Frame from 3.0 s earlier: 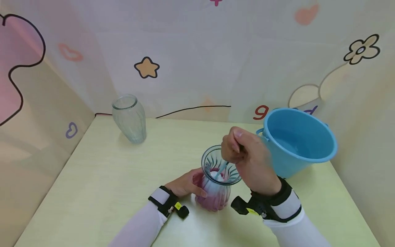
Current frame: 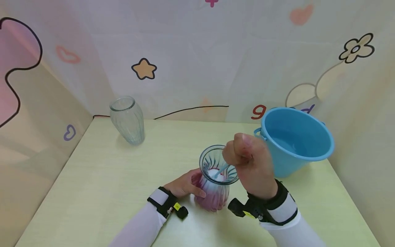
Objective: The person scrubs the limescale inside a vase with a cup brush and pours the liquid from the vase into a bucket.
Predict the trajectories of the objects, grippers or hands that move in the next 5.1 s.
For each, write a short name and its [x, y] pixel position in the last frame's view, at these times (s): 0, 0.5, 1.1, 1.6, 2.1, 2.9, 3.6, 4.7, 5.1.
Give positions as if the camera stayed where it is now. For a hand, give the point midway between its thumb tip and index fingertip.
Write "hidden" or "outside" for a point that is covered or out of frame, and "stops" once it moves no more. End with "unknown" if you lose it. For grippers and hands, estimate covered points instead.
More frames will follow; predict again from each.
light blue cup brush with white sponge head: [223, 169] [225, 168] [223, 171] [219, 173] [215, 169] [220, 170] [225, 167] [222, 174] [220, 175]
right hand: [243, 149] [241, 153] [225, 156] [214, 159] [208, 164] [222, 156] [231, 151] [215, 155] [212, 157]

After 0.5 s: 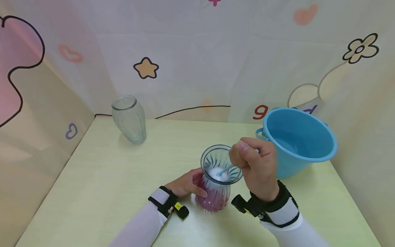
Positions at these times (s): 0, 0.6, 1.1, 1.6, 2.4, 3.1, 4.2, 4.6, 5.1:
light blue cup brush with white sponge head: [227, 168] [225, 171] [220, 174] [216, 170] [222, 171] [227, 167] [223, 174] [221, 175] [218, 171]
right hand: [243, 154] [226, 156] [215, 159] [210, 164] [224, 156] [233, 151] [217, 155] [214, 157] [210, 162]

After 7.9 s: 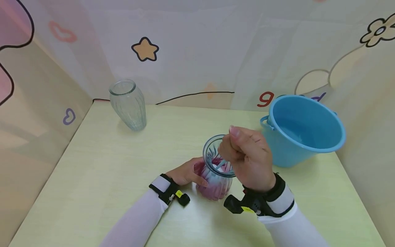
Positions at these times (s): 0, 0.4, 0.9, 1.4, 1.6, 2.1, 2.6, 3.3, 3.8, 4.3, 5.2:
light blue cup brush with white sponge head: [222, 163] [219, 162] [217, 160] [218, 161] [221, 161] [231, 159] [238, 160] [236, 159] [233, 161] [226, 161] [237, 158]
right hand: [237, 142] [227, 140] [221, 139] [228, 138] [233, 143] [257, 144] [267, 152] [252, 149] [240, 147] [224, 149] [255, 150]

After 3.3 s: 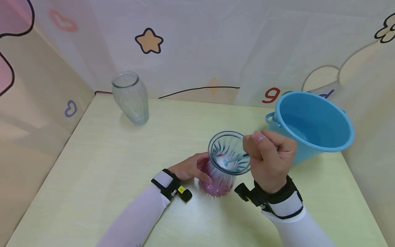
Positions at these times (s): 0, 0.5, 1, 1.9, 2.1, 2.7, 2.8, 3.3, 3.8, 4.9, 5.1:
light blue cup brush with white sponge head: [243, 156] [240, 158] [232, 159] [245, 156] [249, 155] [244, 153] [242, 152] [235, 156] [228, 155] [235, 158] [233, 155]
right hand: [259, 147] [247, 144] [230, 146] [264, 149] [269, 151] [258, 142] [255, 141] [239, 144] [222, 146] [234, 138] [237, 131]

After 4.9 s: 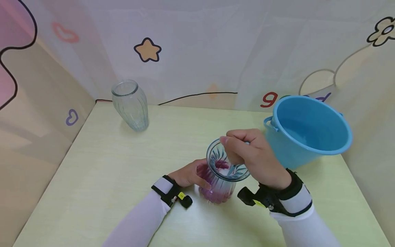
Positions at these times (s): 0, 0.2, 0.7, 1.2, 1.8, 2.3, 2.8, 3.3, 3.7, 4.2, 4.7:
light blue cup brush with white sponge head: [233, 166] [231, 163] [235, 151] [234, 152] [230, 155] [228, 159] [234, 164] [233, 163] [239, 157] [237, 161] [234, 163]
right hand: [231, 146] [234, 140] [237, 119] [230, 113] [222, 126] [217, 137] [222, 138] [249, 137] [264, 127] [262, 133] [255, 136]

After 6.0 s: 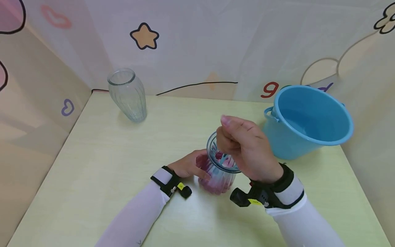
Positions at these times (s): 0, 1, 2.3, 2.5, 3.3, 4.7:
light blue cup brush with white sponge head: [224, 156] [226, 154] [227, 157] [227, 158] [224, 158] [238, 149]
right hand: [230, 132] [233, 128] [228, 130] [226, 131] [225, 132] [261, 130]

